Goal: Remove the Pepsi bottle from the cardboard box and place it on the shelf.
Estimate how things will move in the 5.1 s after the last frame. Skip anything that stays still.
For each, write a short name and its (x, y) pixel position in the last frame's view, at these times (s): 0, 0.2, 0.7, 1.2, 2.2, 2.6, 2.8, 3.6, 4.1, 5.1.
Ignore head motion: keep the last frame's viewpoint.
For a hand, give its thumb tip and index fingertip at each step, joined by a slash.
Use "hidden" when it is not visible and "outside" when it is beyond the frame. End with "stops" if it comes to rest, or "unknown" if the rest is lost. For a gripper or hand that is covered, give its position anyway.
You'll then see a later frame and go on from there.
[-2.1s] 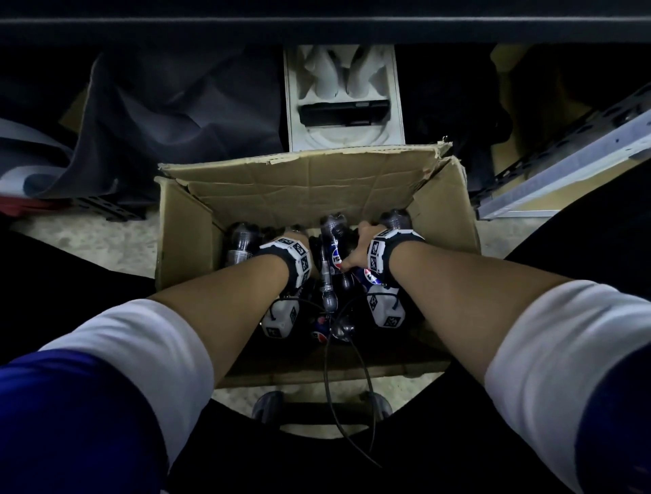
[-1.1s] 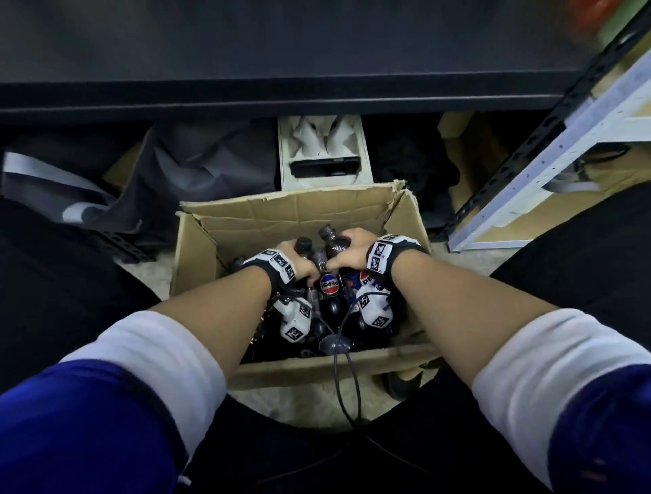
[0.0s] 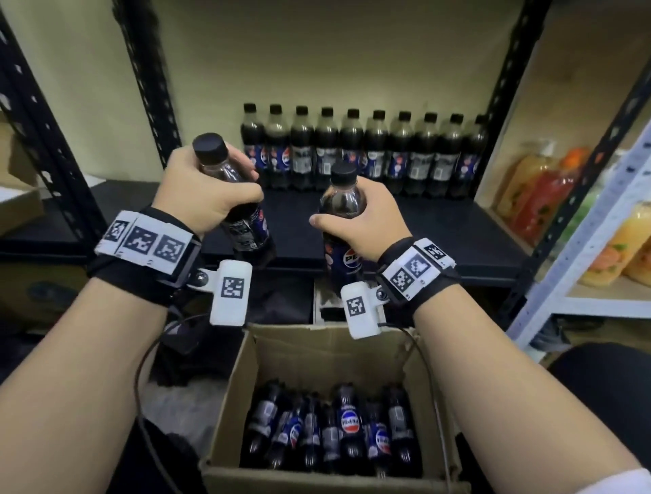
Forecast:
Pepsi bottle: (236, 204) (209, 163) (188, 164) (200, 176) (199, 174) (199, 164) (198, 159) (197, 148) (201, 142) (199, 136)
Pepsi bottle: (343, 229) (320, 180) (267, 177) (250, 176) (237, 172) (230, 163) (227, 158) (220, 149) (223, 145) (223, 142)
left hand: (262, 191)/(253, 174) (236, 159)/(226, 140) (207, 155)/(198, 139) (220, 164)/(211, 154) (202, 179)/(192, 139) (202, 168)/(193, 132) (202, 164)/(191, 128) (200, 156)/(188, 121) (206, 135)/(190, 118) (234, 161)/(222, 149)
right hand: (314, 219)/(331, 208) (291, 172)/(310, 164) (243, 151)/(257, 157) (228, 147)/(240, 153) (232, 170)/(242, 140) (218, 162)/(233, 136) (218, 156)/(232, 131) (213, 149)/(225, 128) (214, 136)/(228, 112) (272, 169)/(290, 155)

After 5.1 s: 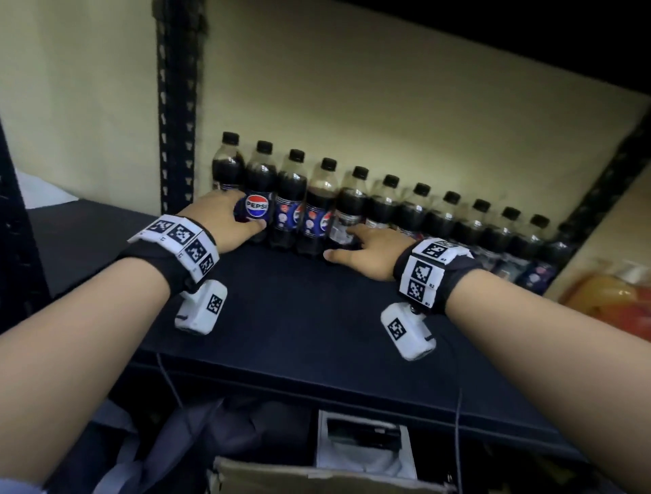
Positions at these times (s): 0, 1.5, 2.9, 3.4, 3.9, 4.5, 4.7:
left hand: (268, 223)/(252, 201) outside outside unknown
right hand: (324, 249)/(343, 227) outside outside unknown

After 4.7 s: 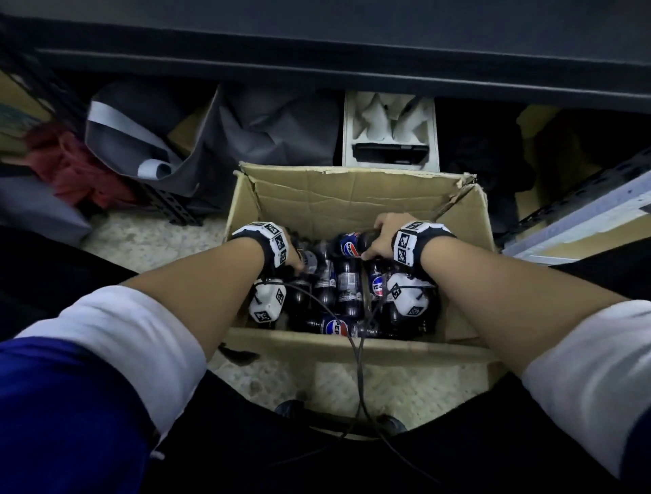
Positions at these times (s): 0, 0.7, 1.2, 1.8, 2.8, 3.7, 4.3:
Pepsi bottle: (304, 261) (306, 247) (312, 247) (329, 161) outside outside outside
Pepsi bottle: (356, 244) (347, 248) (352, 248) (405, 166) outside outside outside
left hand: (304, 268)/(285, 258) (325, 252)/(314, 226) (327, 255)/(326, 231) (363, 155)/(343, 137) outside outside outside
right hand: (359, 258)/(378, 236) (332, 245)/(351, 229) (339, 252)/(346, 233) (383, 152)/(402, 132) outside outside outside

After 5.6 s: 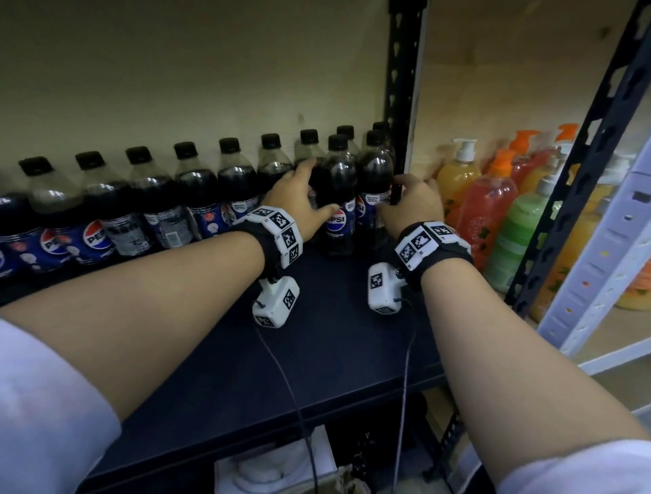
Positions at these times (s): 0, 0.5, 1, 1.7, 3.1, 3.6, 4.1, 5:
left hand: (336, 208)/(313, 160) (195, 273)/(170, 230) outside outside outside unknown
right hand: (386, 201)/(392, 179) (314, 243)/(340, 196) (188, 428)/(211, 338) outside outside unknown

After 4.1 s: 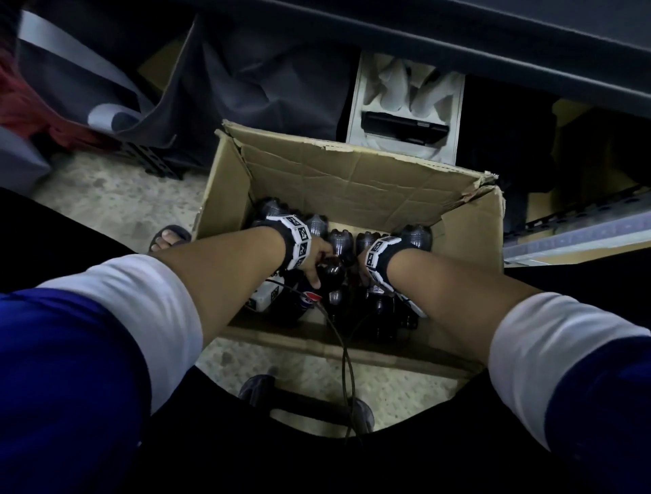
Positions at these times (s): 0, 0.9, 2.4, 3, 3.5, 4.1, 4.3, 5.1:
Pepsi bottle: (316, 288) (299, 261) (327, 50) hidden hidden outside outside outside
Pepsi bottle: (366, 270) (344, 263) (486, 121) hidden outside outside outside outside
left hand: (315, 285)/(322, 256) (320, 269)/(293, 238) (379, 24)/outside unknown
right hand: (369, 275)/(362, 266) (349, 267)/(342, 250) (444, 129)/(499, 69) unknown

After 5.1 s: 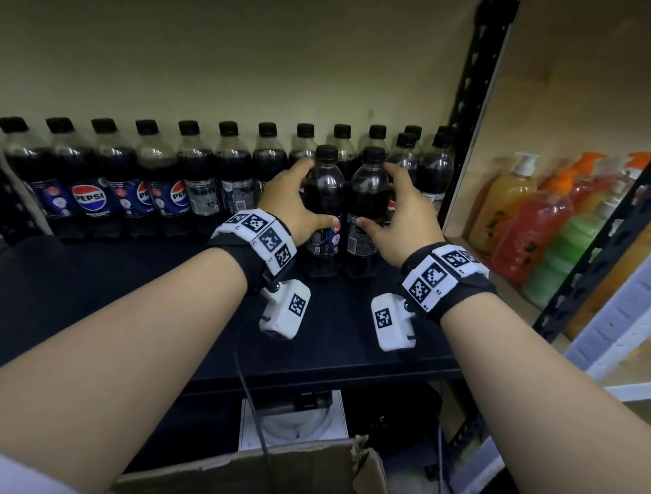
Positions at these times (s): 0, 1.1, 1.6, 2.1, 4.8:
Pepsi bottle: (323, 212) (323, 188) (322, 192) (322, 192) hidden
Pepsi bottle: (366, 212) (360, 188) (358, 192) (358, 192) hidden
left hand: (339, 222)/(316, 163) (337, 198)/(313, 149) (279, 186)/(257, 165) (192, 342)/(167, 285) outside
right hand: (360, 219)/(386, 164) (359, 190)/(377, 156) (353, 234)/(371, 201) (296, 331)/(318, 268) outside

